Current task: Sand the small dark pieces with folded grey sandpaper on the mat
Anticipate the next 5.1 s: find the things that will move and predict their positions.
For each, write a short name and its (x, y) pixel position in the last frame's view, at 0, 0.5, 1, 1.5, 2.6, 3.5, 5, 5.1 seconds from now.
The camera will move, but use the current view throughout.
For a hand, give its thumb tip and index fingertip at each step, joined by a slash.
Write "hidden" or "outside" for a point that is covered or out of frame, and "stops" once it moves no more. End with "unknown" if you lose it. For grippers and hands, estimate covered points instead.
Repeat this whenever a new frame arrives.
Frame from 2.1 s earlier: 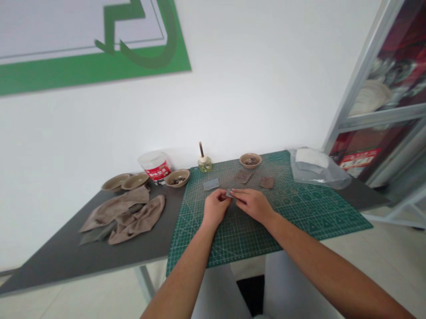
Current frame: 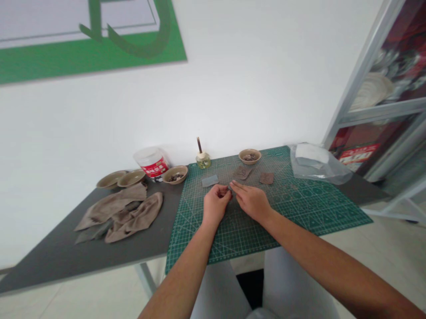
folded grey sandpaper: (232, 189) (231, 189) (233, 190) (240, 185) (235, 197) stops
small dark piece: (226, 190) (225, 191) (226, 191) (226, 189) (223, 186) (234, 194) hidden hidden
left hand: (231, 192)/(229, 192) (231, 192)/(229, 194) (232, 194)/(228, 194) (231, 193)/(228, 192) (227, 188)/(225, 184) (235, 199)/(238, 194) (234, 200)/(237, 199) (233, 200)/(237, 199)
right hand: (237, 196)/(229, 185) (237, 196)/(228, 185) (238, 195)/(230, 184) (242, 191)/(234, 178) (239, 195)/(237, 181) (242, 197)/(241, 194) (241, 198)/(242, 198) (241, 198)/(242, 198)

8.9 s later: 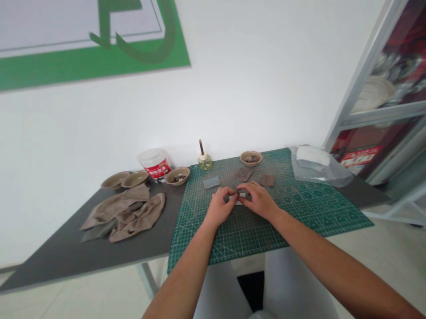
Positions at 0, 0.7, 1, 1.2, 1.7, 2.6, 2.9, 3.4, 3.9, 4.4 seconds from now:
folded grey sandpaper: (241, 198) (248, 188) (245, 188) (246, 187) (247, 191) (249, 190) (250, 186) (248, 185) (243, 194) (243, 193)
small dark piece: (235, 193) (227, 188) (226, 189) (226, 189) (228, 193) (235, 196) stops
left hand: (236, 196)/(236, 197) (231, 193)/(231, 189) (231, 193)/(230, 190) (231, 194)/(231, 190) (232, 195)/(231, 194) (238, 199)/(237, 198) stops
right hand: (239, 199)/(237, 189) (245, 192)/(244, 187) (245, 194)/(242, 186) (245, 193)/(244, 181) (245, 195)/(245, 194) (244, 193)/(249, 188) (246, 188)/(252, 183) (246, 191)/(246, 189) (242, 201)/(240, 198) (242, 200)/(241, 198)

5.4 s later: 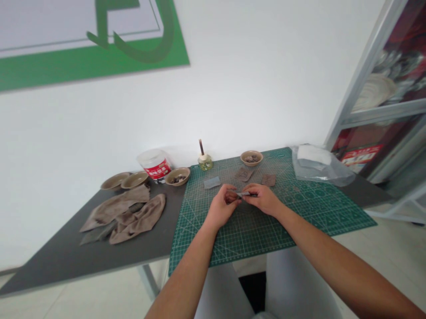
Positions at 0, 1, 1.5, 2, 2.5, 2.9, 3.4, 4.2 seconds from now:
right hand: (244, 199)/(242, 199) (243, 201)/(240, 200) (244, 201)/(241, 200) (246, 193)/(243, 190) (243, 200)/(233, 194) (244, 199)/(235, 190) stops

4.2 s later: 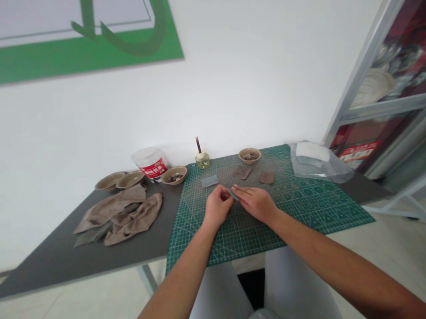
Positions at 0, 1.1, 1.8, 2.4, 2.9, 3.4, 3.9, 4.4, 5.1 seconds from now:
folded grey sandpaper: (234, 193) (234, 194) (233, 193) (235, 192) (241, 185) (237, 189) (240, 188) (241, 199) (239, 198)
left hand: (234, 197)/(231, 197) (234, 196)/(233, 195) (234, 195)/(231, 195) (235, 196)/(231, 198) (232, 192)/(228, 193) (234, 195)/(231, 197) (233, 193)/(230, 197) (233, 196)/(233, 194) (239, 206)/(240, 199)
right hand: (241, 197)/(232, 189) (241, 198)/(230, 190) (241, 198)/(231, 188) (242, 197)/(232, 188) (244, 192)/(237, 183) (242, 196)/(234, 187) (244, 191)/(236, 183) (240, 196)/(236, 189) (241, 201)/(244, 201)

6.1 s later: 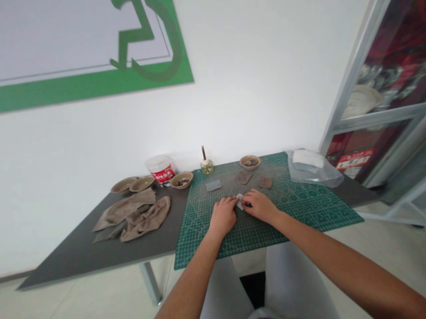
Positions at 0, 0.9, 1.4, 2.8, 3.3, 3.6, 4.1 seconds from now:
left hand: (232, 209)/(241, 199) (232, 208)/(241, 199) (243, 208)/(240, 200) stops

